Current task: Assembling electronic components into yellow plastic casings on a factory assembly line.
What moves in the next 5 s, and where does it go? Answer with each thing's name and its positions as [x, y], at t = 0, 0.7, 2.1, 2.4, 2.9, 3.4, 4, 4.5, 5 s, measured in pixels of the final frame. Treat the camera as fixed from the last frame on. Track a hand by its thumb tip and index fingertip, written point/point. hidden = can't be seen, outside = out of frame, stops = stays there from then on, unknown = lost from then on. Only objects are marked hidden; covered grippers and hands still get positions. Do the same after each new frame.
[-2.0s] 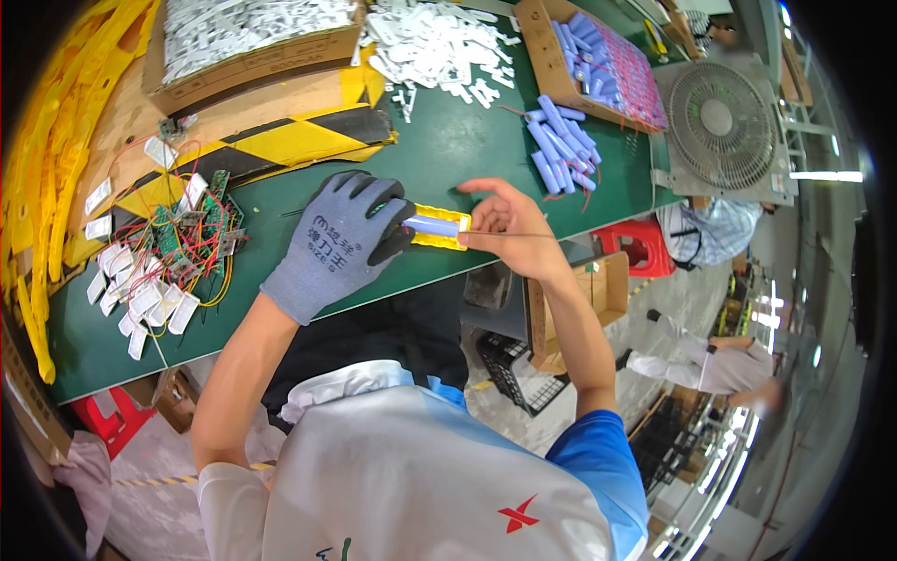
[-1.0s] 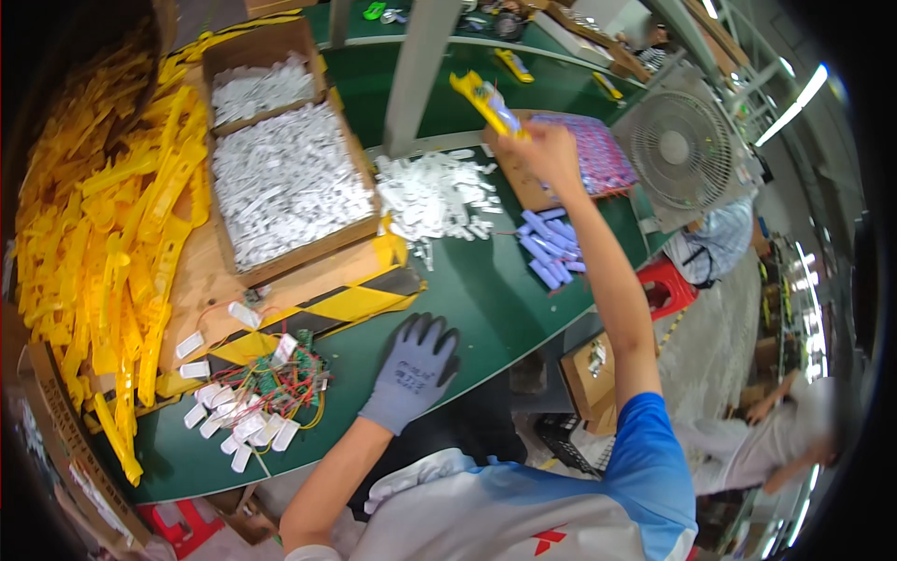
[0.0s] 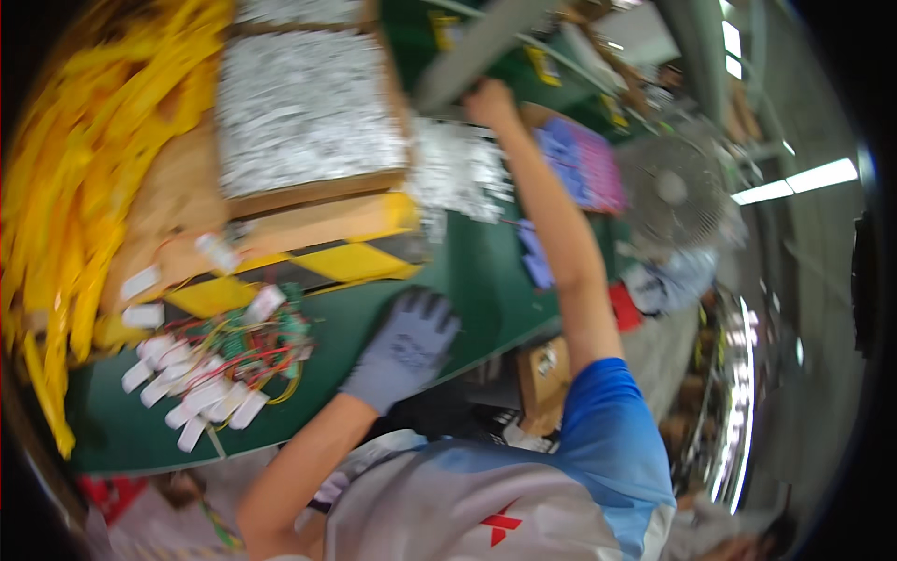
left hand: [452, 350]/[457, 321] [261, 395]/[254, 383] [226, 377]/[225, 379] [197, 357]/[200, 344] [118, 379]/[127, 363] [150, 420]/[147, 412] [132, 154]/[84, 89] [82, 112]/[68, 107] unknown
right hand: [477, 89]/[485, 78] [463, 392]/[459, 392] [428, 364]/[433, 364] [431, 328]/[432, 321] [377, 361]/[370, 354] [384, 341]/[366, 316] [380, 305]/[380, 303] [370, 309]/[371, 305] [384, 268]/[381, 267]

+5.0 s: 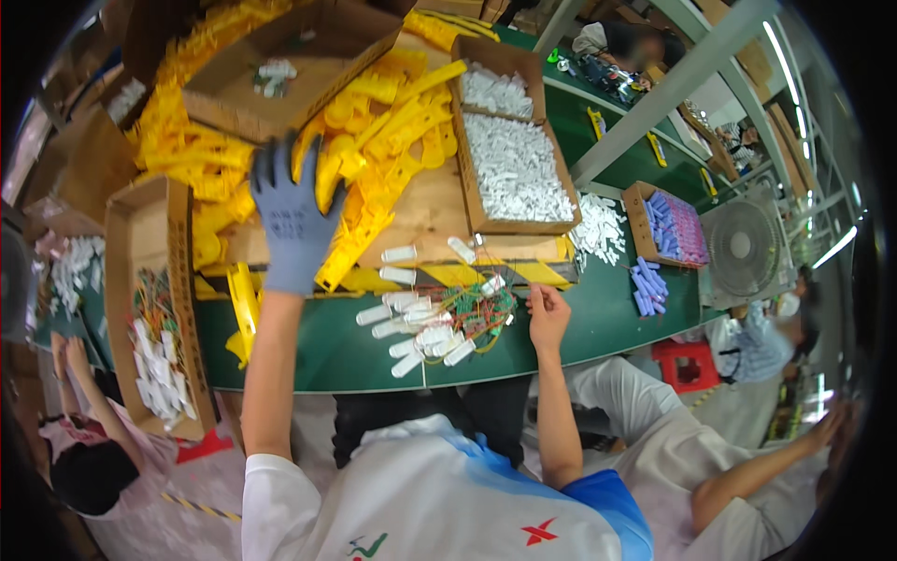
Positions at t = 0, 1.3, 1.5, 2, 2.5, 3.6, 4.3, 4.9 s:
bunch of wired circuit boards with white tabs: [442, 320] [442, 320] [450, 314] [469, 310] [462, 316] stops
yellow plastic casing: hidden hidden hidden [355, 253] [347, 249] [365, 253] [381, 289] [412, 163]
yellow plastic casing: hidden hidden hidden hidden hidden [377, 256] [425, 263] [425, 263]
green circuit board with wires and white tab: hidden hidden hidden hidden hidden [484, 257] [459, 289] [472, 275]
left hand: [341, 192]/[322, 148] [405, 359]/[398, 307] [427, 329]/[428, 264] [465, 322]/[475, 278] [337, 281]/[309, 259] [387, 271]/[362, 257] [419, 293]/[401, 269] [448, 202]/[422, 166]
right hand: [535, 287]/[531, 288] [467, 358]/[485, 308] [459, 354]/[475, 296] [483, 336]/[503, 300] [447, 281]/[443, 266] [481, 255]/[482, 256] [445, 297]/[442, 272] [472, 287]/[479, 248]

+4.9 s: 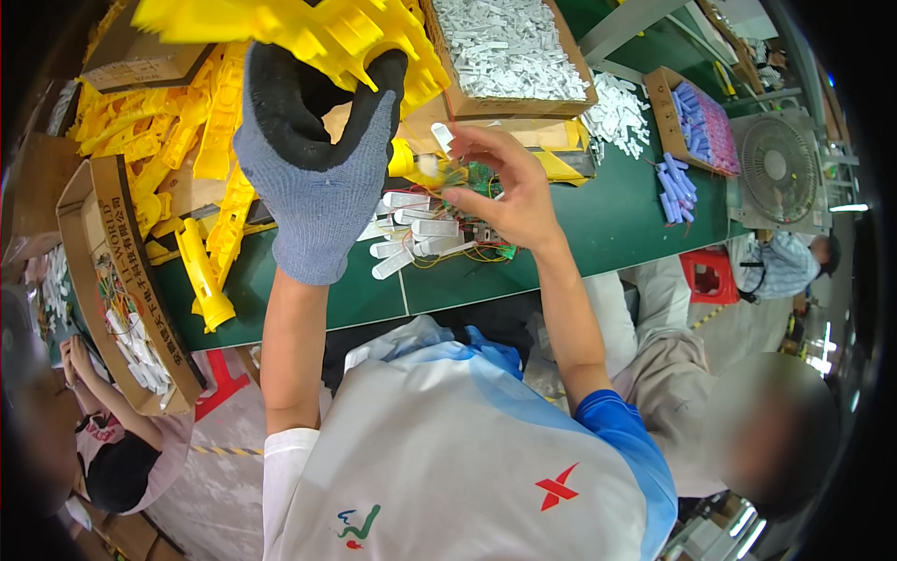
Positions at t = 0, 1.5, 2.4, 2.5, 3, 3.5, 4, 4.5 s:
yellow plastic casing: [301, 31] [376, 72] [285, 53] [293, 80] [364, 130] [375, 110] [340, 151] [427, 236]
green circuit board with wires and white tab: [451, 174] hidden [496, 227] [487, 226] [497, 242] [438, 244] [485, 230] [434, 219]
left hand: [381, 76]/[324, 32] [409, 110]/[381, 58] [320, 85]/[287, 42] [323, 119]/[289, 69] [381, 186]/[318, 102] [388, 170]/[282, 43] [351, 213]/[289, 124] [409, 233]/[417, 198]
right hand: [452, 189]/[457, 136] [483, 135]/[468, 121] [504, 250]/[507, 217] [495, 247]/[495, 221] [490, 257]/[504, 248] [435, 273]/[430, 222] [473, 242]/[479, 219] [445, 230]/[443, 209]

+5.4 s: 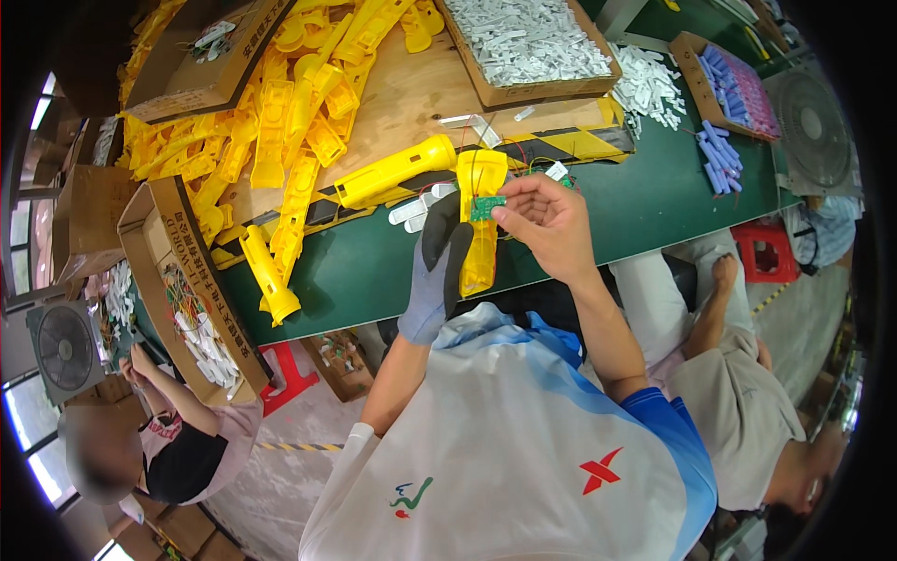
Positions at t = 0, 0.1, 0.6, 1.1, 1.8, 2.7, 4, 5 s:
yellow plastic casing: [478, 222] [477, 222] [479, 230] [477, 237] [458, 244] [482, 228] [480, 217] [484, 248]
green circuit board with wires and white tab: [486, 209] [483, 209] [480, 214] [477, 225] [456, 231] [486, 216] [490, 212] [484, 221]
small white plastic piece: hidden hidden hidden hidden [638, 94] [525, 224] [501, 211] [509, 224]
left hand: [464, 222]/[471, 199] [472, 223]/[471, 200] [471, 226]/[467, 209] [463, 232]/[442, 200] [456, 240]/[448, 217] [479, 235]/[475, 197] [483, 230]/[474, 192] [481, 229]/[480, 209]
right hand: [497, 213]/[500, 196] [496, 216]/[500, 196] [497, 218]/[500, 209] [490, 232]/[495, 227] [633, 93]/[642, 94] [513, 238]/[510, 240] [503, 228]/[500, 197] [504, 239]/[512, 229]

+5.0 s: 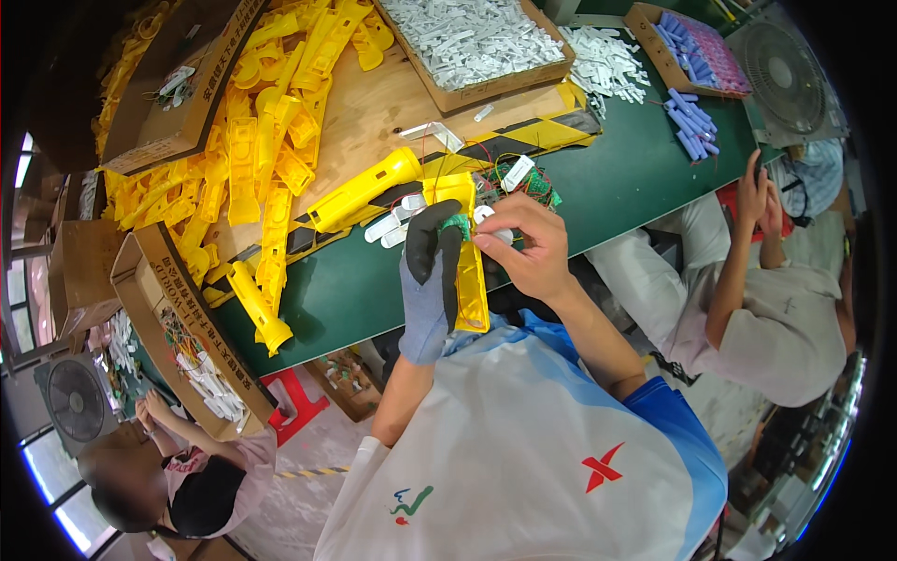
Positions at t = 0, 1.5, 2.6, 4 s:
yellow plastic casing: [460, 252] [409, 239] [378, 257] [374, 220]
left hand: [453, 234]/[450, 215] [445, 243]/[441, 212] [445, 238]/[429, 209] [455, 233]/[441, 195]
right hand: [477, 241]/[483, 229] [475, 244]/[473, 201] [470, 233]/[468, 217] [477, 241]/[465, 194]

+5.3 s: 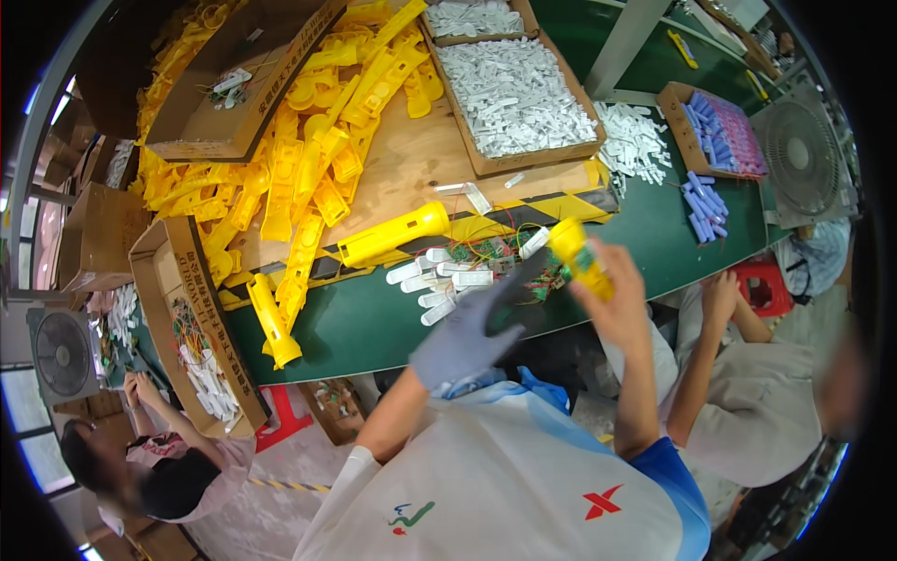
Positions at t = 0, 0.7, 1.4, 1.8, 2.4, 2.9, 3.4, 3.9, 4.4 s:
yellow plastic casing: [580, 259] [759, 293] stops
yellow plastic casing: [392, 234] [326, 276] [372, 319] [384, 327] [417, 281] [398, 255] [428, 292] [416, 290] [448, 300]
green circuit board with wires and white tab: [583, 258] [647, 215] [647, 215] hidden hidden hidden hidden hidden hidden
green circuit board with wires and white tab: [455, 188] [448, 189] [458, 290] [499, 370] [527, 370] [548, 282] [482, 288] [458, 284] [450, 284]
left hand: [506, 309]/[494, 253] [346, 289]/[321, 267] [408, 335]/[402, 302] [399, 466]/[384, 439] [427, 304]/[408, 249] [386, 261]/[402, 212] [444, 308]/[427, 269] [444, 303]/[419, 281] [396, 270]/[457, 275]
right hand: [581, 279]/[598, 232] [462, 193]/[460, 178] [459, 285]/[452, 280] [476, 300]/[453, 290] [512, 295]/[479, 283] [521, 285]/[527, 247] [474, 301]/[476, 283] [471, 287]/[468, 275] [467, 286]/[462, 276]

